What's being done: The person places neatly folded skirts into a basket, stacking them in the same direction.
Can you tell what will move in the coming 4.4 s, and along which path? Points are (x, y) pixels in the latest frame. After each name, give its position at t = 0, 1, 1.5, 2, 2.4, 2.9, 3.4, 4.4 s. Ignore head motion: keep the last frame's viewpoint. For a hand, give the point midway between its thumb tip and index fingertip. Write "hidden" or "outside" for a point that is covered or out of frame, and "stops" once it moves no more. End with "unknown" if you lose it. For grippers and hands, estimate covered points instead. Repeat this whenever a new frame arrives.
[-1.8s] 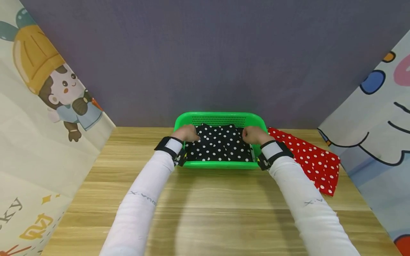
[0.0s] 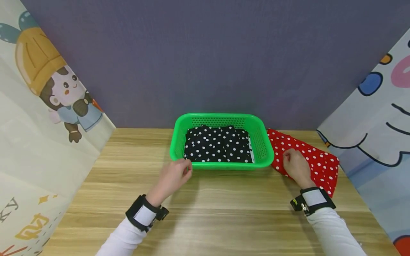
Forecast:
red polka-dot folded skirt: (304, 161) (304, 163) (306, 171) (308, 182) (307, 191) (307, 200) (301, 204) (272, 199)
left hand: (192, 173) (201, 184) (201, 186) (202, 186) (204, 187) (206, 189) (213, 194) (241, 209)
right hand: (289, 157) (287, 160) (291, 172) (293, 184) (292, 195) (293, 205) (287, 214) (262, 212)

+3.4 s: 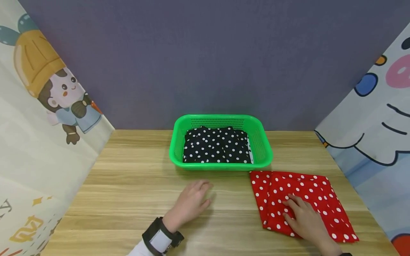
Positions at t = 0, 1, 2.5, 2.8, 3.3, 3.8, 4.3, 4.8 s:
red polka-dot folded skirt: (300, 204) (271, 199) (234, 203) (229, 204) (219, 203) stops
left hand: (213, 194) (240, 209) (211, 215) (203, 216) (193, 215) (193, 211) (190, 199) (190, 198)
right hand: (286, 214) (262, 212) (266, 205) (261, 207) (251, 207) (251, 203) (254, 194) (253, 196)

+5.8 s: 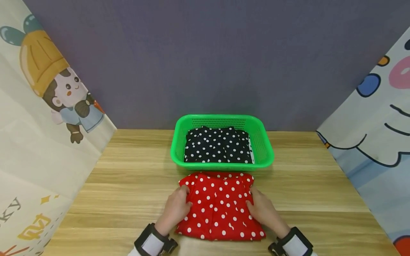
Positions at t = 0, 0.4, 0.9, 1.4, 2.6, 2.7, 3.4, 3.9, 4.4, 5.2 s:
red polka-dot folded skirt: (220, 206) (220, 206) (221, 203) (222, 183) (225, 147) (225, 145) (224, 137) (224, 133) (222, 135) (221, 140)
left hand: (191, 200) (192, 203) (192, 203) (193, 183) (197, 144) (197, 141) (198, 133) (198, 130) (197, 131) (197, 134)
right hand: (249, 198) (252, 202) (256, 200) (257, 181) (256, 141) (255, 139) (252, 129) (252, 125) (248, 127) (247, 132)

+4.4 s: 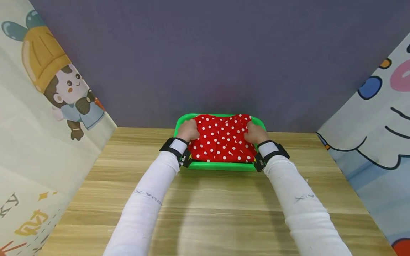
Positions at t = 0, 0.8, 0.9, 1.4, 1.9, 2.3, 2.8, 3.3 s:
left hand: (198, 133) (198, 135) (198, 136) (196, 143) (196, 140) (196, 140) (201, 149) (206, 155)
right hand: (249, 131) (248, 136) (248, 138) (248, 145) (247, 137) (246, 140) (244, 153) (241, 159)

